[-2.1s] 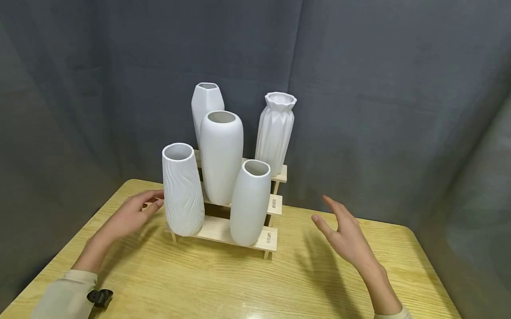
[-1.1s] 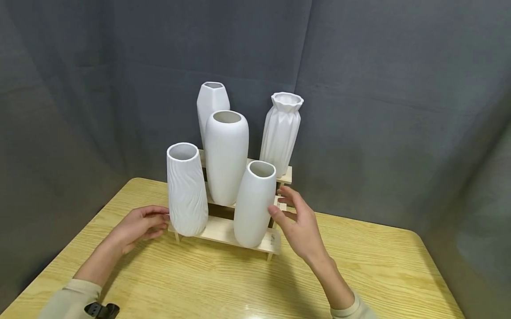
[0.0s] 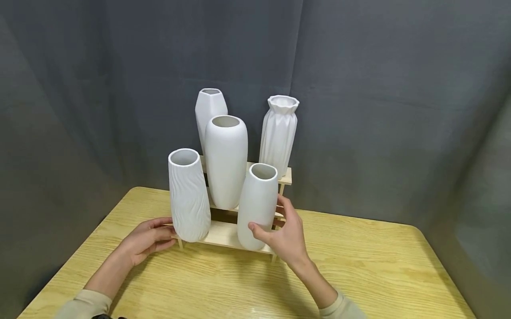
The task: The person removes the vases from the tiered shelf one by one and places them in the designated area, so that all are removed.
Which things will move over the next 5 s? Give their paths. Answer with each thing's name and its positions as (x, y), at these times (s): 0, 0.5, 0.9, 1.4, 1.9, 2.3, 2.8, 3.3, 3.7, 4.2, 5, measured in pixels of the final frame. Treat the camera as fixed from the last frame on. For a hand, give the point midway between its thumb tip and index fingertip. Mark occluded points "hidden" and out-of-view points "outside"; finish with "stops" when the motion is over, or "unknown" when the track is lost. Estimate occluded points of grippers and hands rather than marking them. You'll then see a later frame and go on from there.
smooth slim white vase: (258, 207) (258, 211) (261, 209) (273, 203) (291, 193) (317, 183) (333, 181) (343, 183) (356, 190) (385, 195) (402, 203)
right hand: (261, 207) (261, 211) (265, 209) (276, 203) (293, 196) (316, 187) (331, 184) (340, 184) (354, 189) (382, 194) (397, 203)

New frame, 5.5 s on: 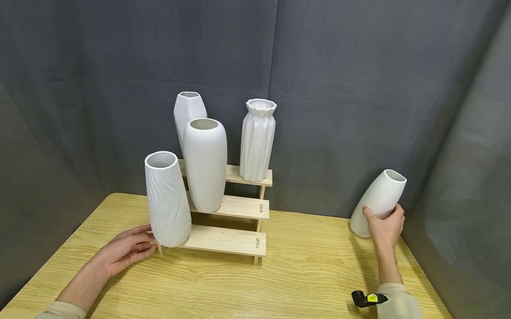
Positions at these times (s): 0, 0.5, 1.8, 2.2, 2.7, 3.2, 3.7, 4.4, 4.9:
right hand: (374, 202) (386, 195) (311, 184) (282, 191) (252, 191) (217, 197) (190, 205) (175, 209) (174, 210)

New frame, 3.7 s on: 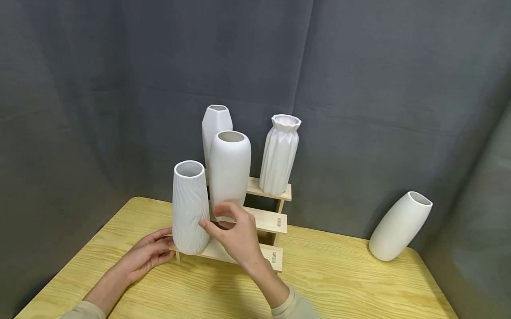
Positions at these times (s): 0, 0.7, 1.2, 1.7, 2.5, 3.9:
white vase with wavy texture: (191, 208) (191, 209) (190, 208) (191, 208) (189, 210) (208, 192)
right hand: (211, 213) (196, 216) (194, 216) (193, 217) (192, 219) (207, 210)

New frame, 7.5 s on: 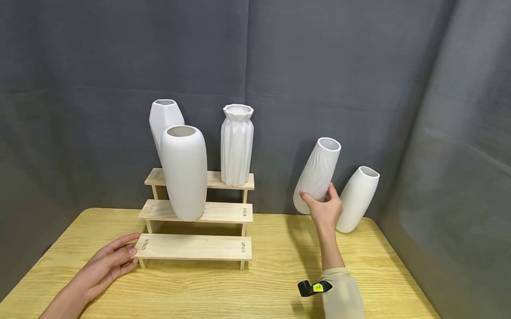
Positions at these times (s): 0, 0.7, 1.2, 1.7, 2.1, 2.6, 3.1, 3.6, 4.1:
white vase with wavy texture: (317, 176) (319, 187) (324, 191) stops
right hand: (309, 185) (312, 194) (317, 197) (316, 199) (317, 199) (320, 199) (329, 187) (321, 176) (288, 169)

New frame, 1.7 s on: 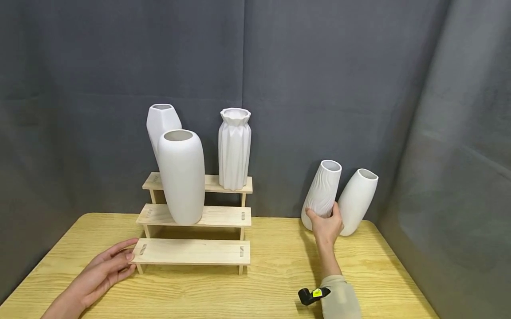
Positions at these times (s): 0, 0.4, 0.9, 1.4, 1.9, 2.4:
right hand: (315, 201) (316, 202) (319, 202) (328, 189) (319, 179) (286, 172)

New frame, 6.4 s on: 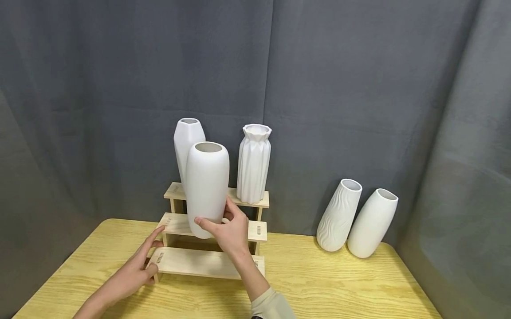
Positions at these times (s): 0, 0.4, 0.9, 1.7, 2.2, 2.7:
large rounded white vase: (207, 190) (217, 187) (232, 178) (253, 169) (267, 164) (278, 163)
right hand: (210, 202) (220, 199) (233, 193) (250, 185) (261, 182) (272, 181)

